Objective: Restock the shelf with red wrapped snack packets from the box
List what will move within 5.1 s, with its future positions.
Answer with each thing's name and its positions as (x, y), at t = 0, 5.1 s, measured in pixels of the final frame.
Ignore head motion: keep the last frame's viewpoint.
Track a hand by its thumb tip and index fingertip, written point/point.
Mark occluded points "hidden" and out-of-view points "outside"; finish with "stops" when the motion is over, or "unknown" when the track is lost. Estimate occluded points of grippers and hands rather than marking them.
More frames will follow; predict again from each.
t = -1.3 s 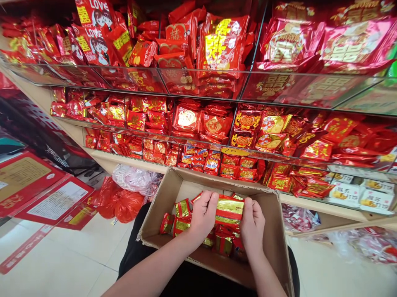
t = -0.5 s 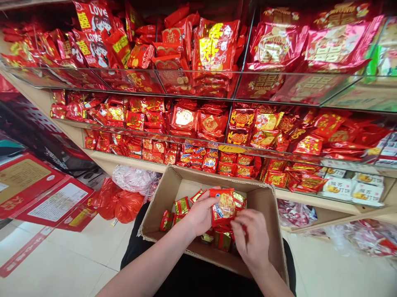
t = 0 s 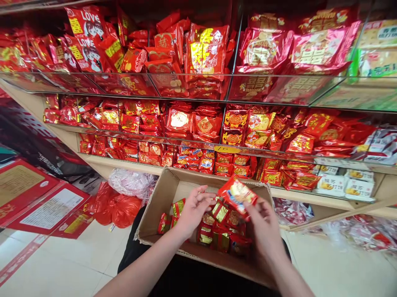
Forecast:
left hand: (211, 198)/(208, 188) (206, 219)/(204, 202)

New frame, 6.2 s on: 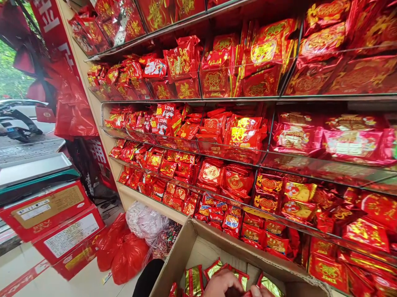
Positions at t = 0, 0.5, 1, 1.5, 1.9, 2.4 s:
red and gold snack packet: (238, 280) (253, 288) (253, 291) (250, 283) (255, 281) (243, 287)
left hand: outside (247, 275)/(237, 282) (236, 258)/(236, 275) (236, 252)/(236, 268) (237, 269)/(233, 265) (236, 259)/(246, 267)

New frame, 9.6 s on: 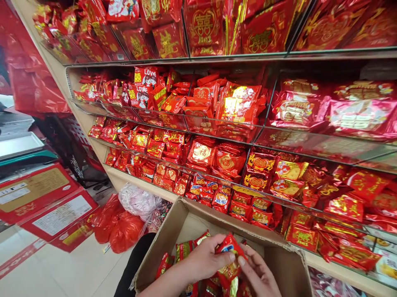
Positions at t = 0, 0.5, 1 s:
red and gold snack packet: (230, 258) (239, 239) (248, 242)
left hand: (239, 256)/(240, 251) (230, 236)/(229, 230) (221, 245)/(217, 226)
right hand: (240, 260)/(235, 246) (245, 251)/(243, 239) (249, 254)/(252, 246)

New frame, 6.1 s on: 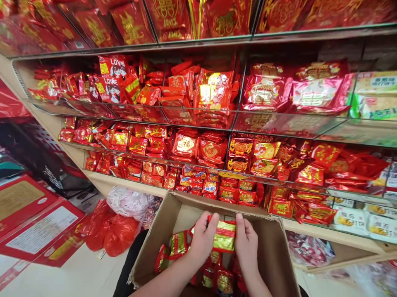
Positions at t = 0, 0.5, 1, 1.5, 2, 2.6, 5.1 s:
red and gold snack packet: (224, 236) (222, 239) (219, 233) (225, 237) (234, 246) (242, 191) hidden
left hand: (218, 214)/(214, 226) (212, 217)/(211, 231) (214, 220)/(226, 224) (224, 234)/(223, 224) (210, 244)/(216, 231) (173, 202)/(175, 190) (170, 207)/(173, 192)
right hand: (239, 216)/(236, 228) (239, 221)/(234, 232) (220, 254)/(217, 255) (232, 240)/(231, 235) (246, 244)/(243, 233) (243, 191)/(248, 190) unknown

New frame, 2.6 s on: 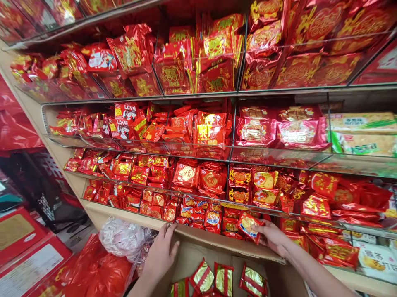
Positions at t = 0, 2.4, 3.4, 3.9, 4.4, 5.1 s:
red and gold snack packet: hidden hidden hidden hidden (222, 296) (229, 275)

